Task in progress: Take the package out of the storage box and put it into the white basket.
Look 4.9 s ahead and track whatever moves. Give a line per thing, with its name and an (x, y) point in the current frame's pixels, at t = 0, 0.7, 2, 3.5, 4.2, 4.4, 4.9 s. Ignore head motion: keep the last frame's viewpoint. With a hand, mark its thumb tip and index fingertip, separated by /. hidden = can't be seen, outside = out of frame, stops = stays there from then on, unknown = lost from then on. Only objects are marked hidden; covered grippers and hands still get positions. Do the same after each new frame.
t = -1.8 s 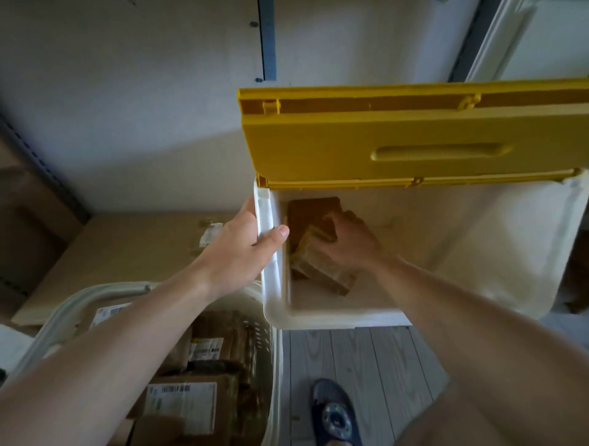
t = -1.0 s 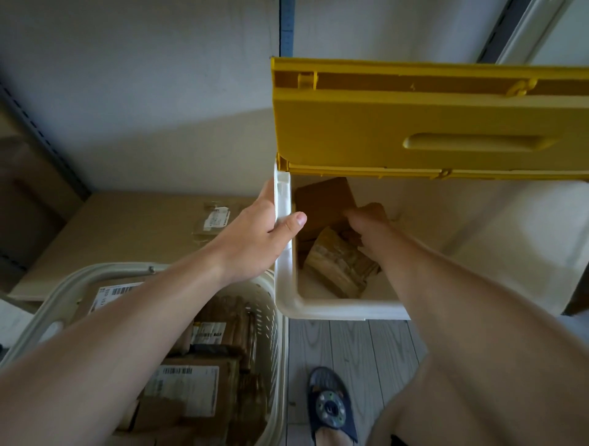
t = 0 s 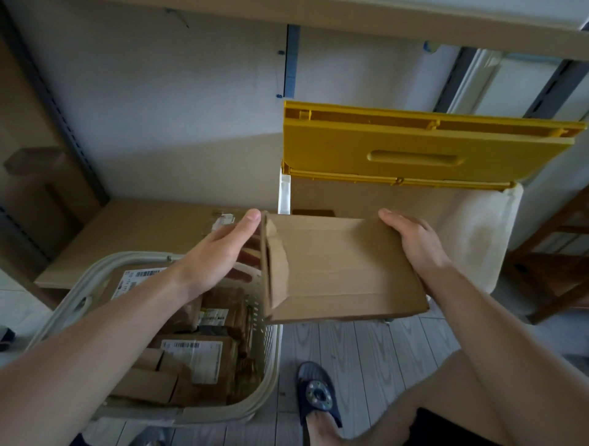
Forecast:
flat cardboard box, label 413: (342, 268) (136, 216) (136, 208) (114, 163) (126, 168) (139, 163) (141, 169)
left hand: (262, 214)/(270, 260) (29, 184)/(53, 195) (152, 210)/(147, 187) (101, 193)/(78, 193) (68, 190)/(34, 207) (103, 209)/(39, 154) (117, 201)/(96, 207)
right hand: (381, 212)/(371, 222) (195, 171)/(184, 185) (149, 201)/(143, 176) (152, 224)/(154, 159) (180, 193)/(190, 160) (204, 181)/(207, 149) (175, 190)/(187, 156)

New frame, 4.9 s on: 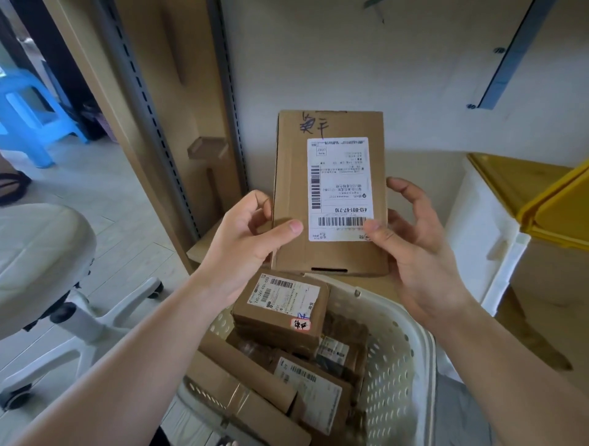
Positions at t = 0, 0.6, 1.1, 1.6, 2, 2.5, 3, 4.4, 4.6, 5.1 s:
flat cardboard box, label 413: (330, 192) (324, 190) (357, 255) (327, 160) (307, 159) (320, 219) (260, 356) (254, 379) stops
flat cardboard box, label 730: (513, 296) (513, 296) (513, 296) (513, 296) (513, 296) (513, 296) (513, 296) (513, 296) (513, 296) (479, 279)
left hand: (300, 225)/(276, 225) (269, 195)/(246, 186) (304, 258)/(303, 206) (284, 217)/(280, 160) (277, 218)/(283, 173) (285, 239)/(284, 217) (224, 306)/(231, 280) (459, 269)/(480, 276) (495, 257)/(494, 256) (481, 280)/(464, 264)
right hand: (363, 224)/(383, 184) (359, 241)/(361, 204) (420, 192)/(407, 193) (421, 200)/(404, 207) (439, 190)/(409, 189) (369, 212)/(360, 204) (259, 329)/(266, 312) (541, 328)/(521, 296) (562, 325)/(548, 305) (500, 293)/(511, 300)

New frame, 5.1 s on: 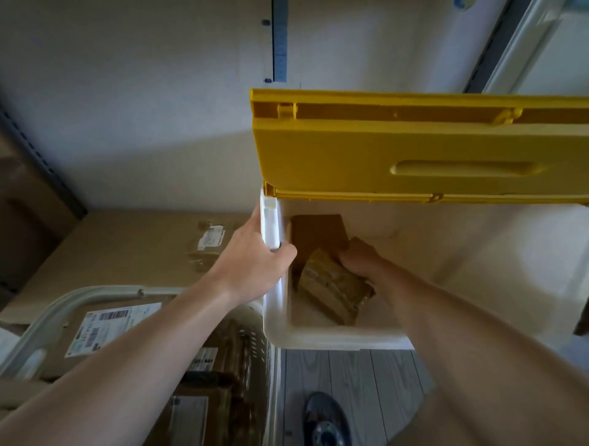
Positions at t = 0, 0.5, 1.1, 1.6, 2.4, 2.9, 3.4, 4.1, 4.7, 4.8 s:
flat cardboard box, label 730: (318, 238) (327, 228) (368, 260) (281, 344) (55, 263) (14, 262) (38, 244) (19, 213) outside outside
left hand: (278, 246)/(270, 235) (279, 244)/(270, 236) (274, 252)/(266, 222) (214, 341)/(223, 280) (45, 268)/(8, 228) (64, 255)/(55, 228) outside outside outside outside
right hand: (332, 246)/(346, 247) (357, 219)/(351, 230) (403, 285)/(387, 273) (342, 381)/(286, 328) (143, 215)/(63, 242) (54, 263)/(66, 237) (119, 218)/(155, 195) (126, 242)/(150, 245) (88, 209)/(127, 208) (94, 209)/(101, 186)

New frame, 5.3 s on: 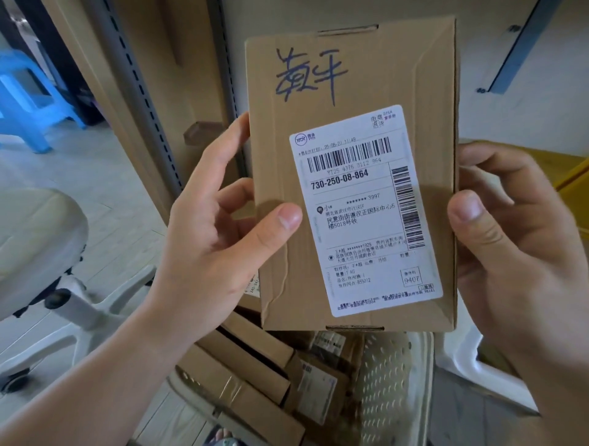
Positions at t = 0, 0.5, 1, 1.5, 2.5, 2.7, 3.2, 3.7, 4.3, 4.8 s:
flat cardboard box, label 730: (354, 179) (330, 218) (334, 285) (305, 350) (239, 312) (237, 325) (265, 324) stops
flat cardboard box, label 600: (513, 301) (513, 301) (513, 301) (513, 301) (513, 301) (513, 301) (513, 301) (513, 301) (499, 267) outside
left hand: (288, 211)/(258, 123) (295, 235)/(274, 166) (297, 273)/(305, 237) (232, 332)/(239, 326) (220, 273)/(216, 293) (220, 288)/(219, 285) (299, 248)/(322, 243) (545, 228)/(522, 226) (520, 257)/(507, 257) (526, 278)/(487, 295)
right hand: (468, 187)/(459, 151) (382, 213)/(387, 200) (359, 293)/(363, 257) (314, 346)/(306, 297) (226, 309)/(241, 293) (211, 323)/(223, 283) (336, 257)/(320, 222) (551, 289)/(542, 280) (521, 260)/(519, 273) outside

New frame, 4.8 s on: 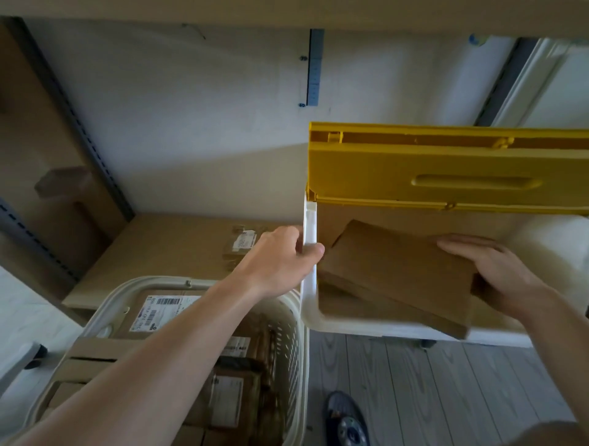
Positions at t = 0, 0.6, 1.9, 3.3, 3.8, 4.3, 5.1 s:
flat cardboard box, label 600: (398, 277) (240, 300) (153, 187) (165, 200) (164, 204) (166, 214) (165, 291)
left hand: (322, 241)/(299, 262) (220, 229)/(217, 243) (80, 217)/(65, 177) (116, 222)/(102, 186) (109, 222)/(104, 224) (103, 223)/(105, 223) (165, 284)/(149, 272)
right hand: (437, 245)/(426, 241) (291, 241)/(288, 240) (227, 179)/(236, 158) (207, 210)/(228, 215) (197, 190)/(226, 186) (216, 190)/(225, 181) (174, 283)/(187, 244)

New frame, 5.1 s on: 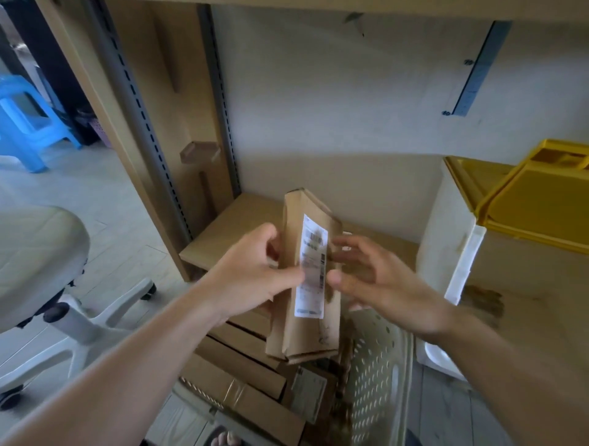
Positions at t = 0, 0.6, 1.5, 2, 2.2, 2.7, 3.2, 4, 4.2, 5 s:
flat cardboard box, label 600: (306, 279) (358, 312) (312, 344) (309, 338) (303, 345) (306, 342) (310, 339) (314, 338) stops
left hand: (309, 272)/(293, 256) (299, 317)/(302, 295) (279, 361)/(286, 323) (303, 353)/(300, 325) (299, 316)/(324, 303) (305, 330)/(338, 324) (285, 310)/(327, 279) (286, 242)/(299, 231) (293, 243)/(306, 233) (352, 230)/(365, 233)
right hand: (327, 275)/(330, 237) (350, 286)/(354, 249) (297, 307)/(306, 295) (278, 339)/(321, 275) (312, 311)/(327, 282) (318, 382)/(316, 321) (340, 309)/(337, 261) (318, 244)/(345, 237) (314, 244)/(355, 230) (388, 284)/(387, 281)

